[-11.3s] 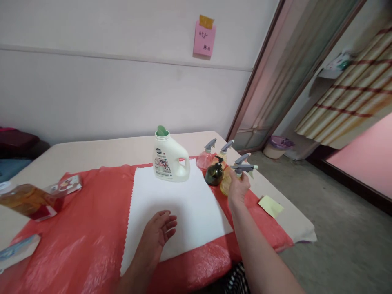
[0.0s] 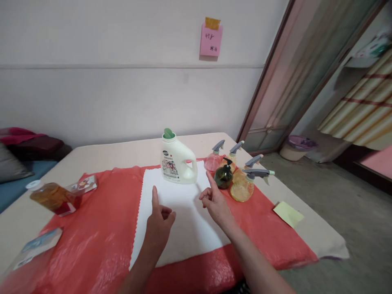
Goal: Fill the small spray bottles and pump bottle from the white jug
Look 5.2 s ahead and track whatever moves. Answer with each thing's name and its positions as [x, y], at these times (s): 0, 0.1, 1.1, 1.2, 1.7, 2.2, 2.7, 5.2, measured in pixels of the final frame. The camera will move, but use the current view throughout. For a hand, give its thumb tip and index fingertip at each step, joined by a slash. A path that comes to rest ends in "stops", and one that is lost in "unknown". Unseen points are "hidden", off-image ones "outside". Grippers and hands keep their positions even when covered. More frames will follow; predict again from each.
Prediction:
white detergent jug with green spout: [176, 161] [176, 161] [176, 161] [175, 163] [166, 186] [164, 192] stops
ribbed translucent yellow spray bottle: [242, 189] [242, 189] [242, 189] [242, 189] [242, 189] [242, 189] [237, 187] [172, 227]
gray trigger spray head with pale green collar and tube: [257, 173] [257, 173] [257, 173] [257, 173] [257, 173] [257, 173] [255, 173] [210, 191]
left hand: [173, 210]/[153, 189] [173, 210]/[154, 190] [181, 247]/[186, 233] [180, 245]/[185, 231] [178, 246]/[184, 228] [180, 244]/[185, 222] [183, 244]/[188, 222] [176, 258]/[173, 207]
right hand: [204, 200]/[205, 173] [203, 199]/[204, 173] [191, 166]/[196, 160] [189, 162]/[193, 159] [185, 181]/[185, 179] [232, 191]/[233, 186] [244, 170]/[246, 171] [207, 196]/[213, 198]

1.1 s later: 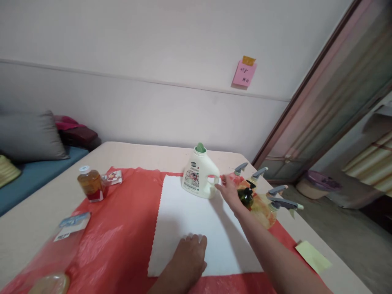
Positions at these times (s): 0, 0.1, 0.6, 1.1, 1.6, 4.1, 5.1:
white detergent jug with green spout: [199, 175] [199, 174] [196, 195] [199, 200] stops
ribbed translucent yellow spray bottle: [263, 215] [263, 215] [263, 215] [263, 215] [259, 213] [203, 237] [232, 191]
gray trigger spray head with pale green collar and tube: [285, 205] [285, 205] [285, 205] [285, 205] [282, 202] [233, 210] [225, 212]
left hand: [200, 260]/[204, 248] [200, 258]/[203, 245] [197, 259]/[202, 242] [199, 258]/[203, 236] [202, 258]/[206, 236] [226, 265]/[209, 217] [198, 213]/[182, 199]
right hand: [215, 180]/[219, 176] [213, 176]/[215, 174] [211, 194]/[210, 192] [259, 215]/[258, 211] [271, 197]/[271, 198] [230, 214]/[235, 218] [251, 190]/[241, 182]

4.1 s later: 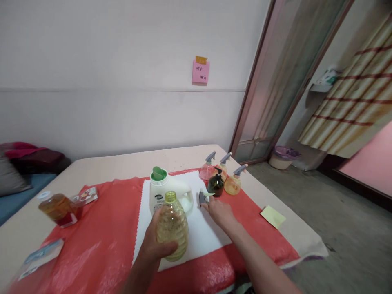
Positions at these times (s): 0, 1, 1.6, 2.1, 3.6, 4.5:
ribbed translucent yellow spray bottle: [172, 228] [195, 181] [185, 165] [179, 160] [162, 153] [178, 225]
left hand: [176, 244]/[173, 209] [156, 208]/[148, 199] [148, 198]/[144, 192] [150, 200]/[144, 192] [152, 202]/[142, 193] [179, 220]/[175, 206]
right hand: [202, 202]/[207, 204] [203, 176]/[199, 172] [191, 157]/[190, 154] [179, 152]/[182, 147] [153, 158]/[159, 134] [198, 230]/[195, 221]

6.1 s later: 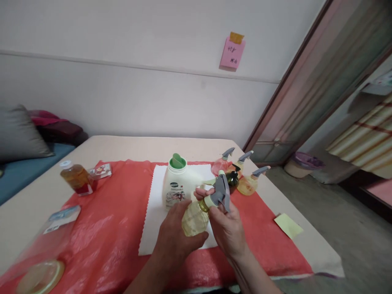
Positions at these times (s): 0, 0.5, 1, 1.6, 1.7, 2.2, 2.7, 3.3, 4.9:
ribbed translucent yellow spray bottle: [195, 219] [195, 217] [200, 221] [200, 217] [201, 217] [208, 216] [209, 215] [211, 210] [134, 183]
gray trigger spray head with pale green collar and tube: [220, 191] [221, 194] [222, 193] [222, 194] [227, 191] [248, 183] [252, 184] [252, 182] [102, 166]
left hand: [200, 231]/[193, 202] [196, 220]/[191, 200] [203, 231]/[199, 203] [200, 223]/[193, 198] [205, 229]/[194, 197] [207, 223]/[199, 203] [207, 228]/[190, 199] [197, 216]/[191, 195] [141, 182]/[122, 178]
right hand: [212, 207]/[208, 192] [209, 206]/[206, 194] [215, 210]/[209, 196] [209, 202]/[211, 195] [214, 198]/[215, 192] [240, 192]/[235, 184] [243, 191]/[239, 185] [244, 188]/[238, 183] [238, 198]/[239, 179]

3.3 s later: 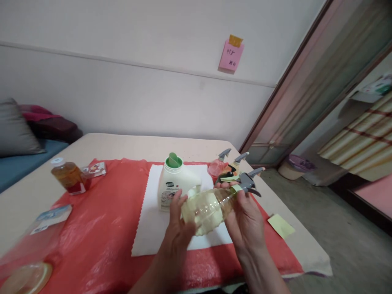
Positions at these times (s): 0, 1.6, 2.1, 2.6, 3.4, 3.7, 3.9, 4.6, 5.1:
ribbed translucent yellow spray bottle: [205, 210] [128, 182] [136, 174] [141, 169] stops
gray trigger spray head with pale green collar and tube: [246, 182] [94, 164] [121, 156] [137, 151] stops
dark green pump bottle: [225, 177] [225, 177] [225, 177] [242, 180] [228, 197] [212, 216] [201, 212] [181, 231] [180, 229]
left hand: [192, 216]/[186, 195] [135, 182]/[115, 177] unknown
right hand: [238, 188]/[233, 184] [232, 198]/[233, 179] [278, 178]/[283, 178] [238, 177]/[239, 173] [228, 185]/[223, 178] [229, 200]/[214, 186] [223, 197]/[197, 195] [195, 208]/[168, 221] [200, 214]/[175, 213]

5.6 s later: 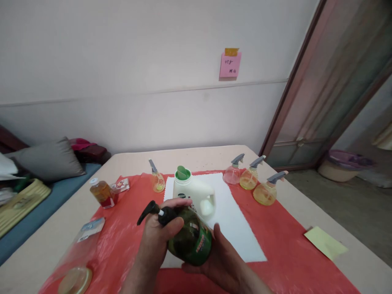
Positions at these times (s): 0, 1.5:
dark green pump bottle: [189, 235] [192, 227]
left hand: [183, 216]/[185, 203] [170, 205]/[170, 191]

